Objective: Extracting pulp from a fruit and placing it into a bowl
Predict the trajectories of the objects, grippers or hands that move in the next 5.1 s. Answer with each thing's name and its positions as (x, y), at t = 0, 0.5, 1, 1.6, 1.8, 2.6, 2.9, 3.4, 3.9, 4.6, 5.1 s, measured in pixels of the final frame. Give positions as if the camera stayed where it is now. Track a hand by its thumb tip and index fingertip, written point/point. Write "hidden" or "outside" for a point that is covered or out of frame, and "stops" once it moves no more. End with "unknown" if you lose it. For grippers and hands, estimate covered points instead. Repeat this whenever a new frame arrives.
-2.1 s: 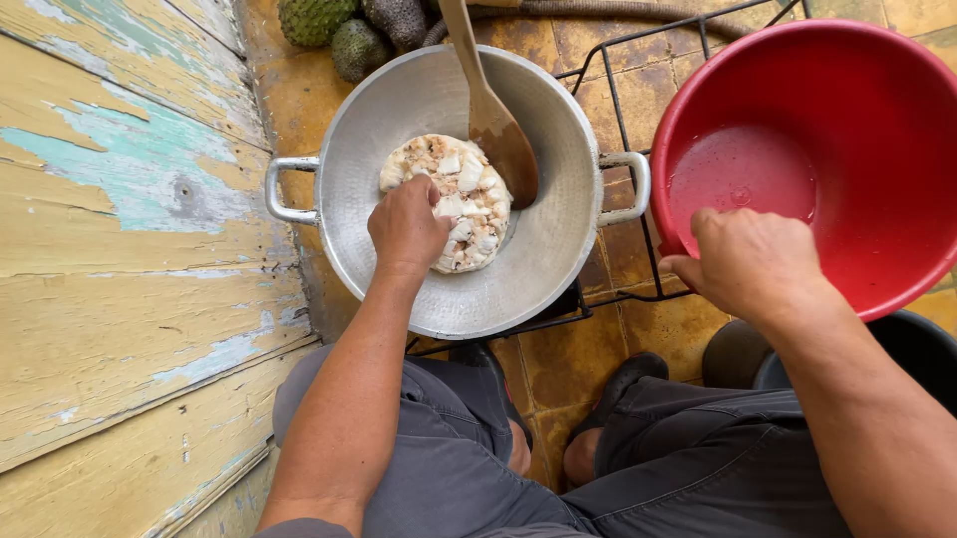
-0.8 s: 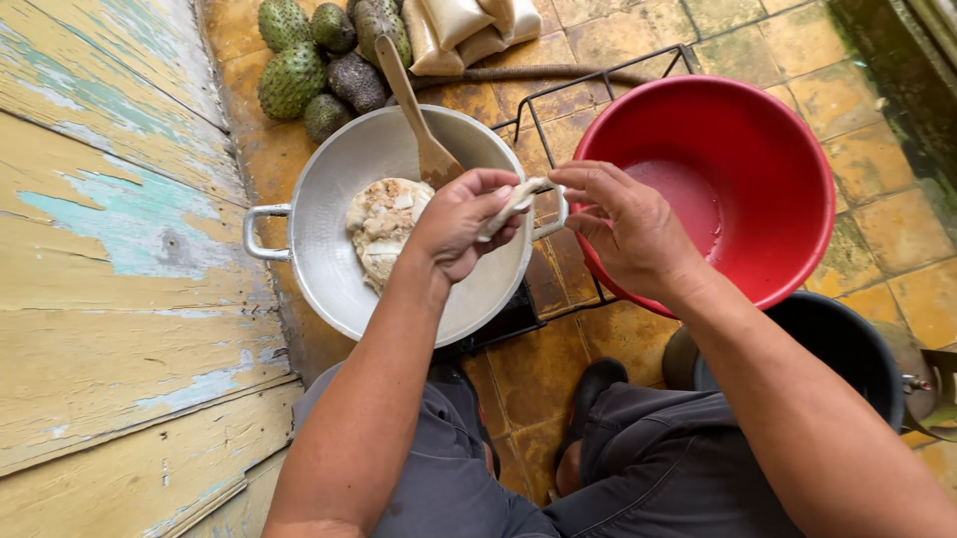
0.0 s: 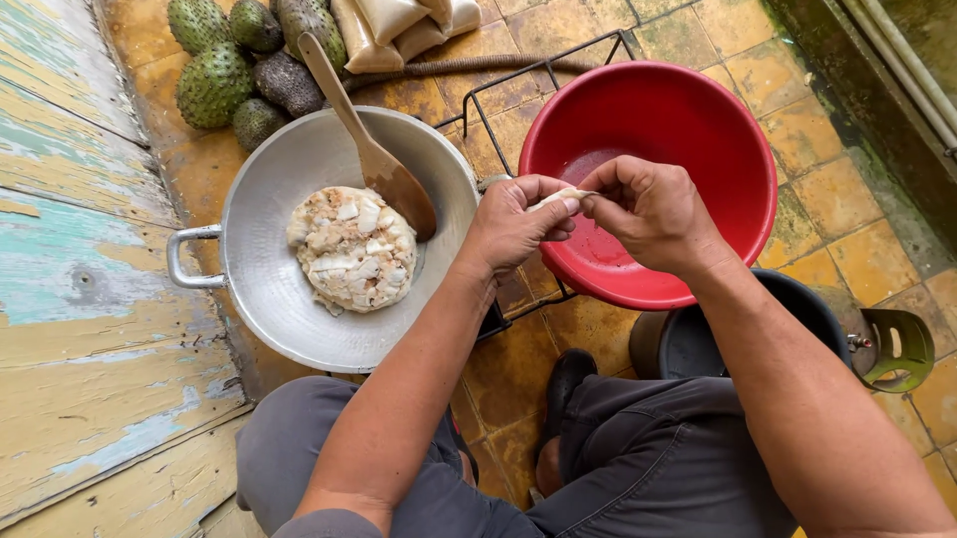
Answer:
piece of white soursop pulp: (558, 197) (585, 197) (593, 202) (595, 202) (599, 206) (600, 218) (583, 210) (574, 209) (567, 210) (558, 206) (556, 206)
left hand: (574, 202)/(572, 193) (577, 197)/(577, 194) (590, 204)/(588, 200) (594, 208)/(593, 194) (602, 209)/(600, 199) (601, 214)/(601, 204) (585, 206)/(588, 199) (579, 204)/(583, 198) (576, 207)/(578, 201) (567, 205)/(570, 199) (564, 203)/(567, 197)
right hand: (591, 207)/(587, 195) (611, 194)/(607, 181) (632, 216)/(627, 204) (657, 214)/(627, 209) (646, 210)/(636, 203) (638, 217)/(636, 206) (639, 211)/(630, 208) (668, 272)/(622, 256) (644, 290)/(617, 280) (679, 322)/(676, 304) (740, 289)/(721, 267)

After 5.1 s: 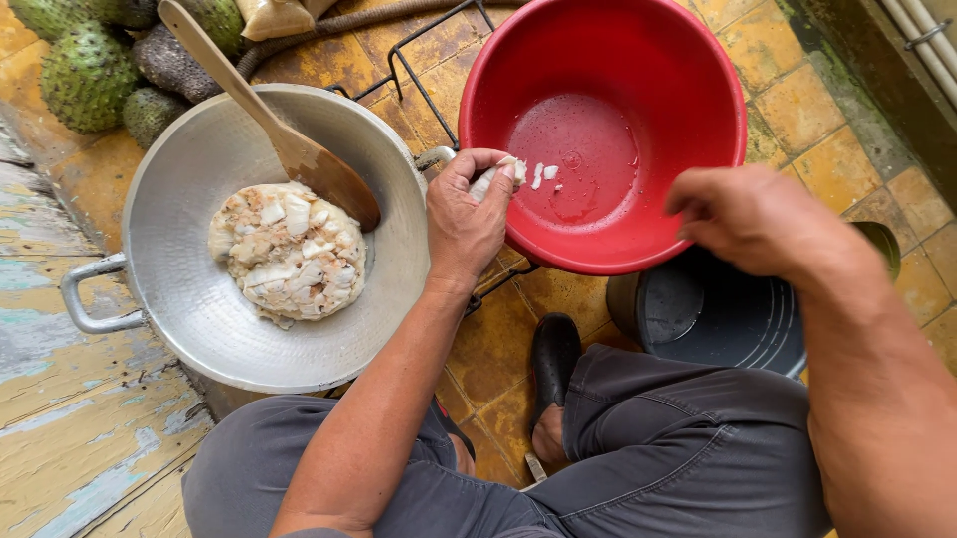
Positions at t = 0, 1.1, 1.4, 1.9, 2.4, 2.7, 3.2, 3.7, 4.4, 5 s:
piece of white soursop pulp: (501, 175) (498, 165) (495, 165) (496, 171) (496, 168) (496, 169) (497, 168) (490, 163) stops
left hand: (509, 170)/(511, 163) (503, 158)/(505, 150) (502, 159)/(503, 153) (505, 166)/(504, 158) (503, 163)/(503, 157) (503, 165)/(503, 157) (505, 164)/(504, 156) (495, 157)/(497, 149) stops
right hand: (703, 235)/(682, 214) (657, 192)/(632, 179) (667, 206)/(640, 198) (732, 278)/(697, 229) (715, 330)/(684, 294) (906, 178)/(912, 194) (734, 193)/(681, 193) (662, 207)/(641, 212) (745, 243)/(687, 215) (873, 158)/(895, 171)

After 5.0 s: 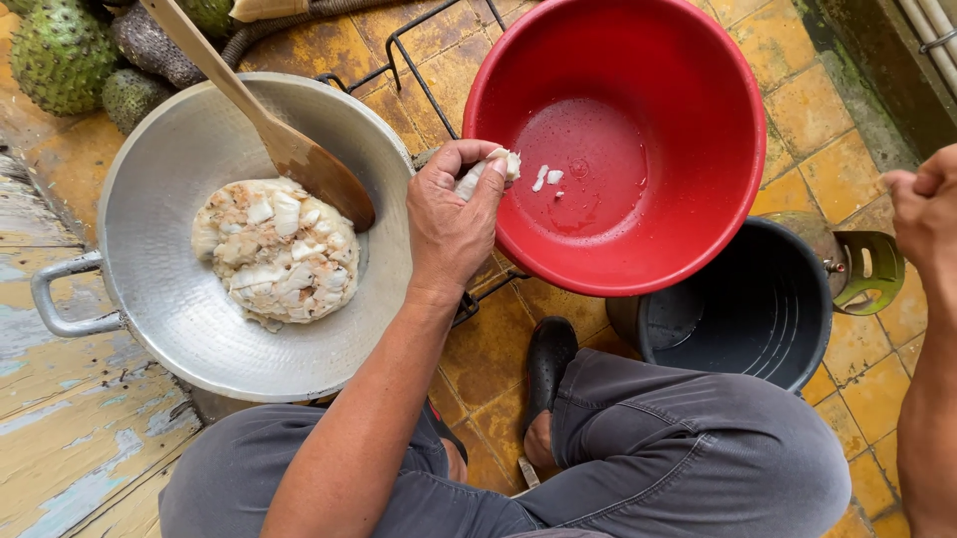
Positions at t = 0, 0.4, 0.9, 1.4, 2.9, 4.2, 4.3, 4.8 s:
piece of white soursop pulp: (495, 169) (496, 166) (489, 163) (492, 168) (532, 158) (598, 188) (600, 182) (600, 181)
left hand: (502, 165)/(501, 156) (501, 160)/(502, 153) (494, 155)/(494, 148) (494, 161)/(495, 154) (527, 170)/(519, 137) (602, 197)/(588, 165) (607, 193)/(594, 163) (615, 193)/(604, 166)
right hand: (899, 167)/(923, 183) (643, 196)/(607, 199) (593, 227)/(554, 234) (600, 230)/(557, 235) (756, 161)/(776, 157) (630, 199)/(631, 163) (628, 199)/(631, 166) (621, 198)/(624, 179)

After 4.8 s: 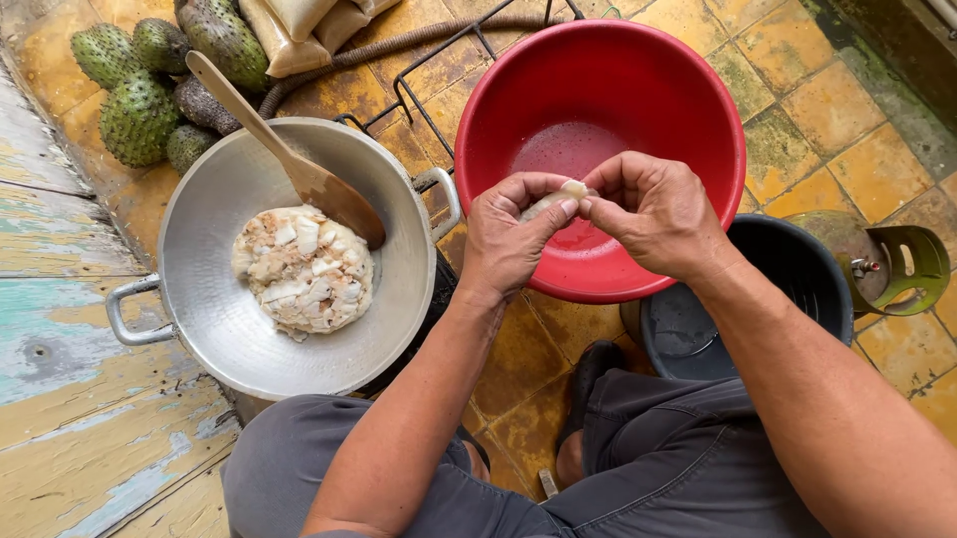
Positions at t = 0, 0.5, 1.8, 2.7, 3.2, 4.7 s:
left hand: (575, 205)/(566, 183) (564, 200)/(556, 184) (553, 204)/(545, 170) (561, 204)/(555, 184) (562, 213)/(557, 182) (559, 200)/(559, 184)
right hand: (586, 210)/(587, 193) (596, 196)/(601, 187) (610, 205)/(599, 195) (593, 203)/(590, 192) (571, 207)/(570, 194) (584, 206)/(581, 200)

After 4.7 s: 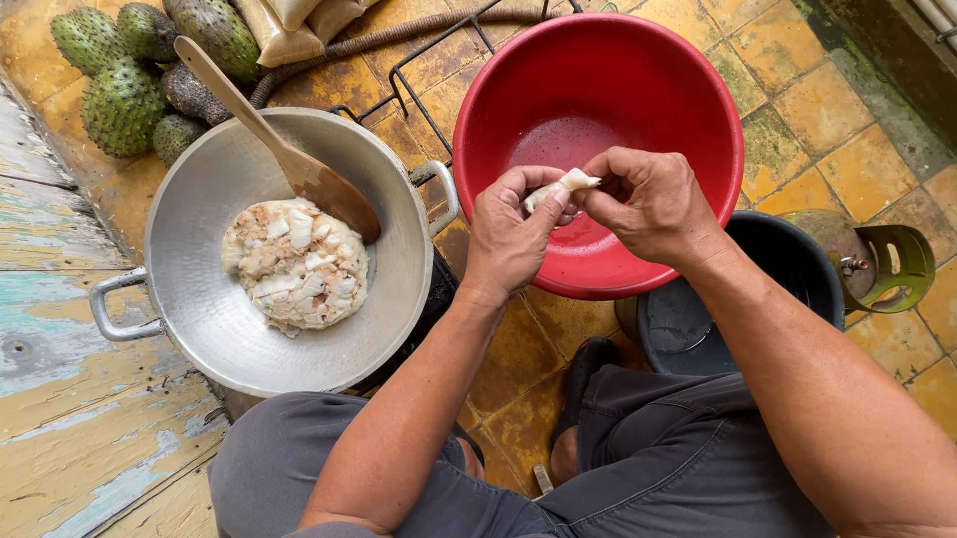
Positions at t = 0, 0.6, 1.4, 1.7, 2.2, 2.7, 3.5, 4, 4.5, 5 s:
left hand: (561, 192)/(560, 176) (567, 198)/(563, 183) (560, 189)/(554, 174) (558, 188)/(552, 174) (551, 190)/(551, 166) (563, 195)/(549, 158) (573, 195)/(559, 180) (574, 205)/(561, 188) (555, 195)/(547, 178) (561, 200)/(560, 170)
right hand: (586, 198)/(583, 192) (581, 197)/(576, 184) (581, 197)/(581, 176) (595, 193)/(589, 181) (610, 177)/(601, 175) (584, 200)/(581, 184) (599, 193)/(592, 191) (600, 190)/(591, 190) (622, 180)/(609, 165) (603, 168)/(598, 173)

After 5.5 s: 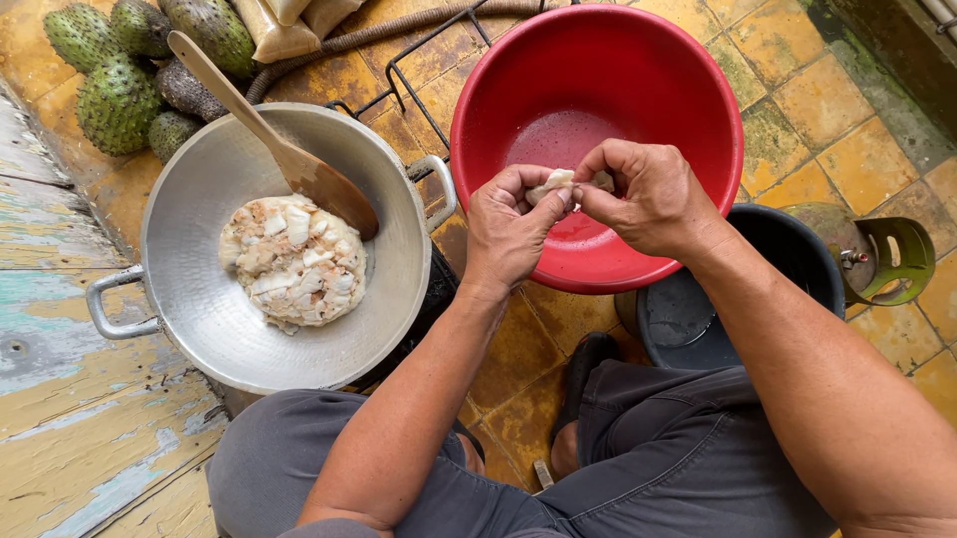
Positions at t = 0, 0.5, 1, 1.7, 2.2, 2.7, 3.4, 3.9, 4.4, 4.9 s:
left hand: (566, 192)/(560, 175) (556, 195)/(561, 172) (563, 198)/(563, 180) (564, 193)/(561, 174) (562, 192)/(559, 176) (540, 177)/(546, 155) (555, 189)/(554, 173) (544, 192)/(549, 158) (546, 193)/(544, 154) (554, 194)/(533, 148)
right hand: (578, 197)/(581, 190) (598, 186)/(594, 156) (598, 175)/(596, 175) (592, 162)/(583, 162) (586, 194)/(581, 189) (595, 179)/(595, 182) (597, 184)/(594, 180) (610, 164)/(597, 174) (595, 170)/(595, 170) (560, 197)/(559, 184)

